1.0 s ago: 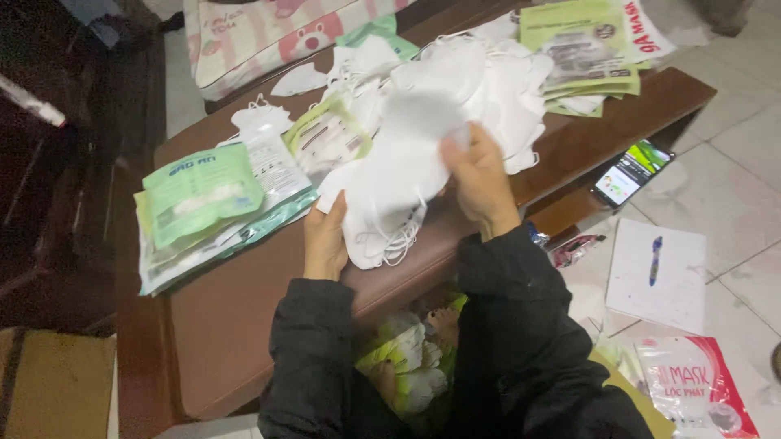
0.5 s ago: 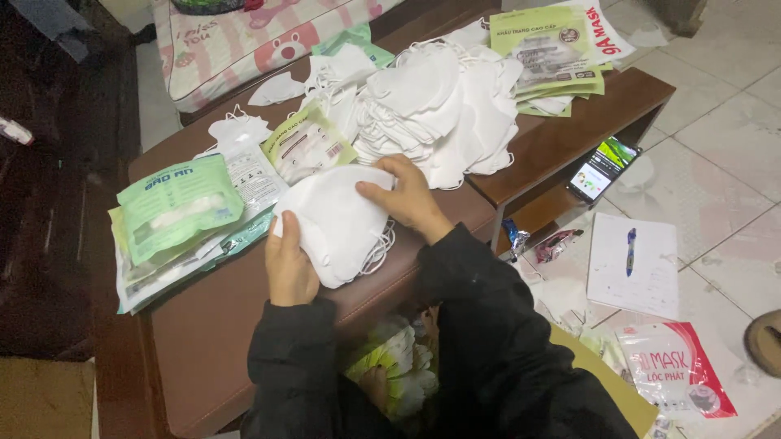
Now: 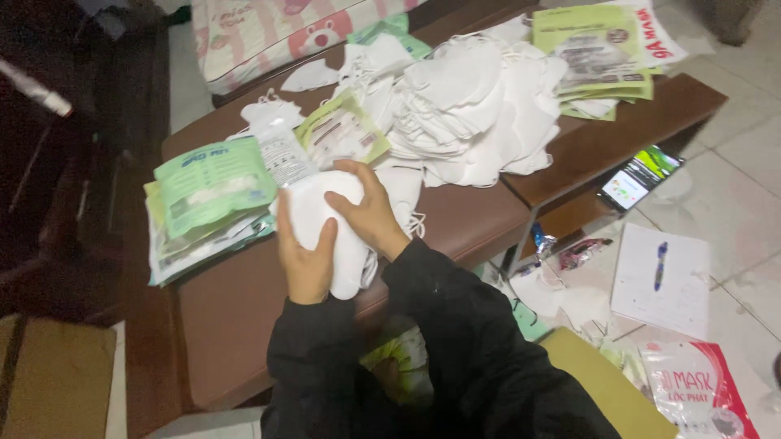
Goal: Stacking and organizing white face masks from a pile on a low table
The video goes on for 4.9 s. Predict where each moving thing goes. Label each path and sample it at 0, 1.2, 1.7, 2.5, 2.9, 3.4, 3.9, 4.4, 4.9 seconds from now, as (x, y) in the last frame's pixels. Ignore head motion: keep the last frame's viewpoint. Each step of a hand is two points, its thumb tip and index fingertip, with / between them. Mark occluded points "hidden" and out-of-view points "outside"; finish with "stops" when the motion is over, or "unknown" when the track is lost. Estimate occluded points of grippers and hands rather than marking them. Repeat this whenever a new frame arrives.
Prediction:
stack of white face masks: (330, 234) (299, 275) (294, 285) (289, 297) stops
white face mask: (327, 222) (319, 256) (314, 266) hidden hidden hidden hidden hidden hidden
white face mask: hidden (388, 203) (369, 212) (296, 277) (296, 277) hidden hidden hidden hidden
white face mask: hidden hidden hidden (390, 202) (351, 211) (318, 243) (318, 248) hidden hidden
white face mask: hidden hidden hidden hidden hidden (391, 209) (392, 208) (342, 238) (332, 256)
left hand: (335, 220)/(279, 191) (289, 255)/(271, 229) (297, 252)/(297, 247) (304, 259)/(303, 246) (304, 247)/(303, 243) (293, 258)/(285, 247) (295, 262)/(292, 248) (306, 248)/(304, 249) (299, 262)/(291, 240)
right hand: (324, 195)/(336, 161) (410, 190)/(426, 162) (403, 181)/(405, 177) (406, 189)/(418, 160) (370, 198)/(377, 201) (396, 202)/(414, 169) (418, 176)/(418, 168) (359, 210)/(362, 201) (395, 201)/(415, 169)

